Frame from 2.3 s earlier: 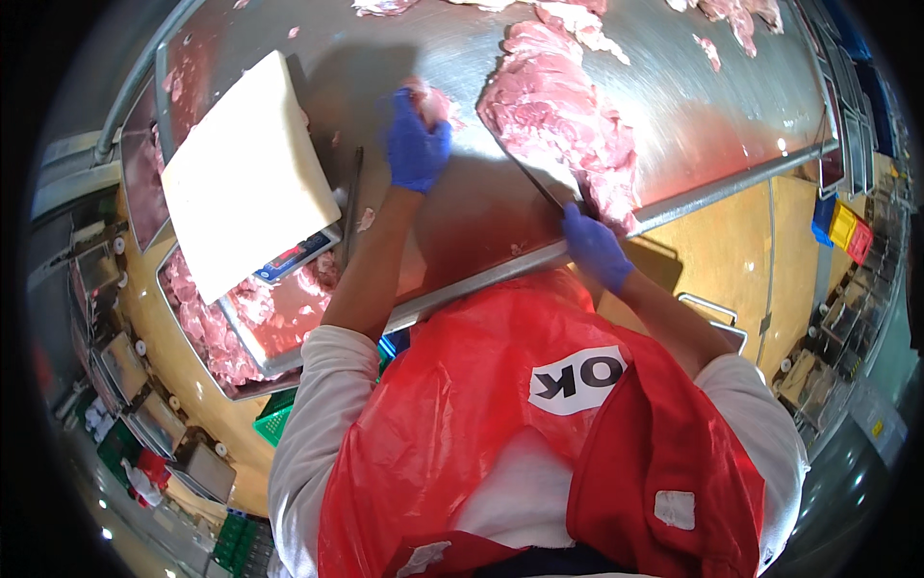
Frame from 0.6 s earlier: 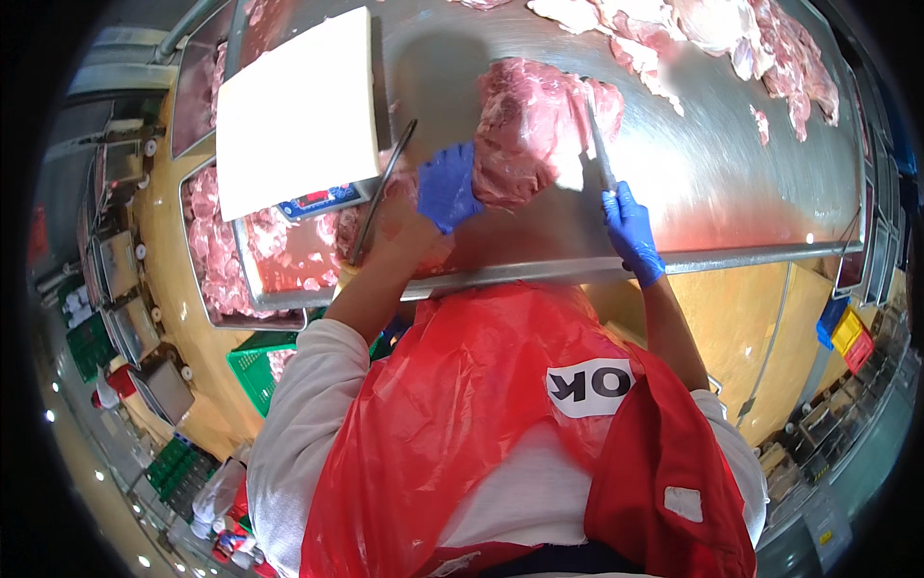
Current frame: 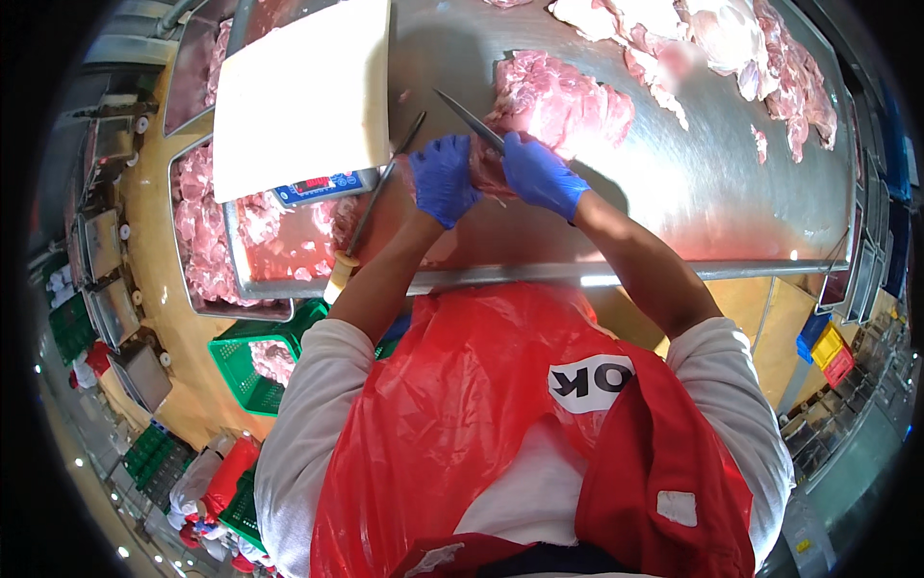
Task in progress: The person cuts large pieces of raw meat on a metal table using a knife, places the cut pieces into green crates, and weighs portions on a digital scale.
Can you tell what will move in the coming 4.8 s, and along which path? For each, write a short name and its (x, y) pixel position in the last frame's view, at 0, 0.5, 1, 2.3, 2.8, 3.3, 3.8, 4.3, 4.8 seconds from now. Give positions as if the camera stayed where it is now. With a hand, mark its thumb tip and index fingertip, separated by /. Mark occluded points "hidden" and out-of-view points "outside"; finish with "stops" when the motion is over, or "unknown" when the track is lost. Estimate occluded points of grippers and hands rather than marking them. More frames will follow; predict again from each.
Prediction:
black-handled butcher knife: (494, 140) (496, 150) (557, 171) (638, 175) (612, 95) (586, 168) (364, 18) (330, 123) (479, 71)
large lean pink cut of meat: (552, 110) (551, 111) (557, 115) (557, 115) (559, 121) (527, 200) (279, 111) (253, 108) (253, 108)
right hand: (515, 162)/(516, 158) (515, 181)/(521, 173) (575, 193)/(571, 185) (632, 189)/(632, 195) (619, 101)/(611, 104) (591, 182)/(583, 186) (364, 26)/(369, 24) (332, 137)/(330, 137) (472, 78)/(474, 90)

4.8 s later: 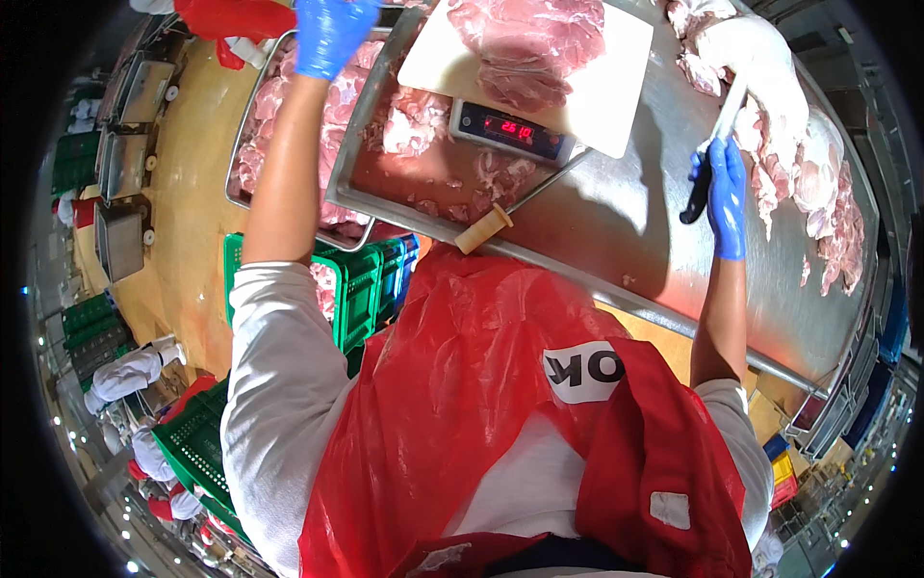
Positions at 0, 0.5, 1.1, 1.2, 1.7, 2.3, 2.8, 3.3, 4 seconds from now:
black-handled butcher knife: (718, 140) (608, 84) (522, 79) (571, 92) (637, 135) (637, 47) (517, 54) (618, 184) (588, 177)
large lean pink cut of meat: (527, 36) (527, 36) (527, 36) (527, 36) (527, 36) (556, 47) (557, 39) (547, 53) (547, 53)
left hand: outside (529, 114)/(529, 77) (516, 106)/(512, 86) (493, 98)/(485, 85) outside (503, 65)/(491, 42) (510, 77)/(494, 80) (470, 62)/(460, 61) (478, 68)/(466, 63)
right hand: (713, 142)/(703, 149) (628, 105)/(624, 86) (557, 96)/(556, 86) (600, 116)/(593, 101) (622, 152)/(621, 158) (625, 50)/(621, 50) (521, 81)/(535, 74) (632, 208)/(635, 197) (594, 198)/(597, 187)

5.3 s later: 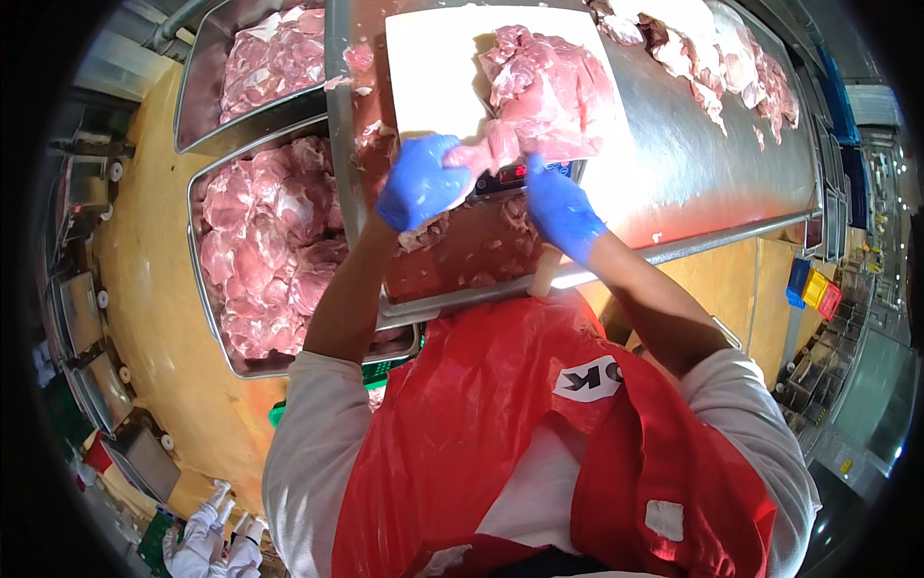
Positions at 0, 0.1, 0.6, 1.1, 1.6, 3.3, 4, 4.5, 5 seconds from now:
black-handled butcher knife: (525, 160) (554, 192) (692, 167) (611, 129) (654, 97) (544, 146) (701, 124) (647, 66) (602, 60)
large lean pink cut of meat: (549, 92) (549, 92) (549, 92) (543, 96) (547, 76) stops
pink flap of meat: (484, 150) (437, 149) hidden hidden hidden hidden hidden hidden hidden
left hand: (459, 163)/(449, 164) (409, 134)/(416, 123) outside (516, 42)/(510, 32) (499, 117)/(491, 78) outside outside (468, 103)/(444, 66) (535, 54)/(496, 34)
right hand: (539, 191)/(543, 173) (569, 222)/(570, 204) (676, 174)/(669, 179) (605, 125)/(594, 127) (646, 96)/(636, 96) (546, 143)/(544, 150) (699, 115)/(690, 120) (640, 66)/(633, 76) (600, 52)/(584, 55)

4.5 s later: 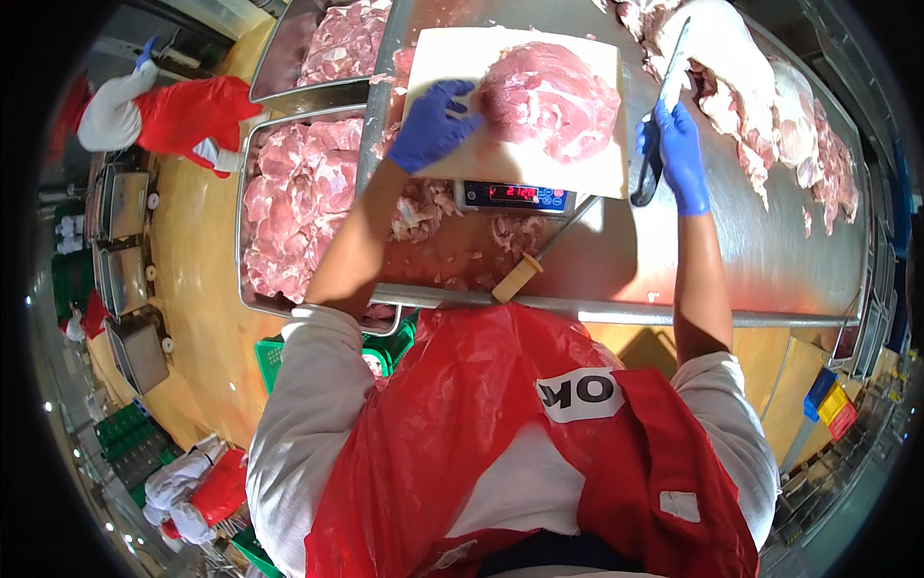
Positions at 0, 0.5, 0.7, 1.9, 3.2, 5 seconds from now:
black-handled butcher knife: (664, 107) (621, 96) (627, 107) (641, 137) (672, 205) (652, 94)
left hand: (473, 118)/(462, 81) (544, 80)/(516, 57) (558, 84)/(521, 60) (568, 44)/(562, 48) (587, 112)/(605, 65) (444, 26)/(451, 37)
right hand: (656, 105)/(649, 115) (619, 87)/(604, 88) (623, 98)/(609, 95) (635, 152)/(628, 162) (676, 213)/(677, 202) (653, 86)/(634, 87)

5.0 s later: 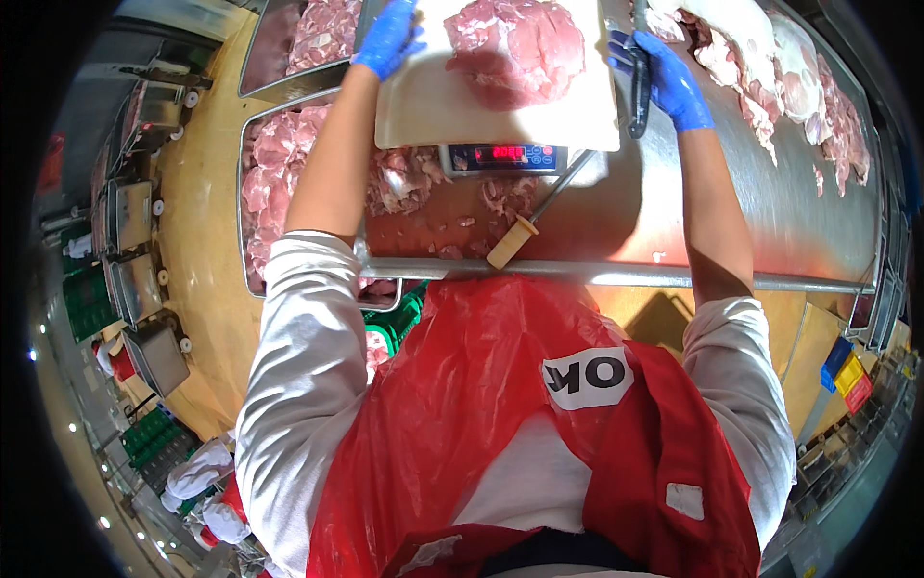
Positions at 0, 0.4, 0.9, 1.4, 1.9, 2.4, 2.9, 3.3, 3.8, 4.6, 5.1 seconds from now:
black-handled butcher knife: (640, 43) (578, 57) (370, 206) (488, 172) (742, 282) (758, 267) (793, 147) (760, 48) (778, 143) (818, 322) (802, 248)
large lean pink cut of meat: (515, 49) (516, 61) (333, 218) (319, 253) hidden hidden hidden hidden hidden hidden hidden
large meat slab with white fat: (736, 29) (736, 29) (736, 29) (736, 29) (736, 29) (728, 6) (707, 4) (717, 10) (778, 111) (798, 177) (768, 186)
left hand: outside/(423, 7) (493, 48)/(478, 27) (308, 237)/(288, 207) (273, 294)/(262, 282) (630, 96)/(642, 77) outside outside (680, 29)/(688, 22) (784, 115)/(778, 95) (802, 252)/(799, 244) (721, 230)/(720, 219)
right hand: (638, 34)/(619, 37) (567, 34)/(550, 32) (345, 186)/(343, 192) (489, 184)/(482, 185) (736, 285)/(728, 286) (756, 267)/(750, 266) (789, 150)/(782, 147) (759, 55)/(750, 54) (777, 142)/(769, 140) (821, 321)/(818, 314) (800, 257)/(800, 245)

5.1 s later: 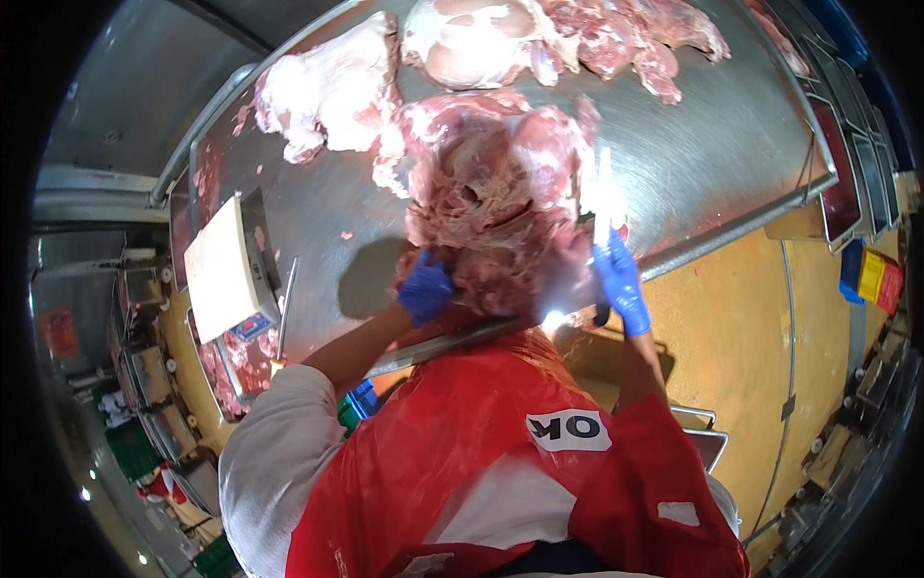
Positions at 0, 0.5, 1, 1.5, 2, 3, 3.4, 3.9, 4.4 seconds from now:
black-handled butcher knife: (602, 231) (459, 174) (606, 217) (474, 277) (523, 210) (362, 187) (334, 196) (285, 213) hidden
honing steel with tan handle: (286, 321) (286, 321) (286, 321) (286, 321) (286, 321) (300, 328) (346, 385) (270, 350) (257, 389)
large meat slab with white fat: (494, 195) (386, 205) (372, 210) (350, 219) stops
small fatty meat scrap: hidden (580, 248) (581, 258) (399, 300) (327, 362) hidden hidden hidden hidden
left hand: (451, 285)/(449, 272) (325, 251)/(294, 238) (311, 250)/(288, 218) (380, 277)/(401, 252) (359, 335)/(365, 337) (325, 348)/(319, 346) (395, 426)/(389, 429) (294, 420)/(291, 427) (314, 435)/(308, 439)
right hand: (596, 247)/(605, 226) (459, 186)/(465, 192) (595, 215)/(595, 222) (468, 274)/(455, 270) (521, 213)/(517, 217) (372, 200)/(376, 204) (444, 316)/(440, 314) (300, 247)/(308, 251) (373, 326)/(366, 321)

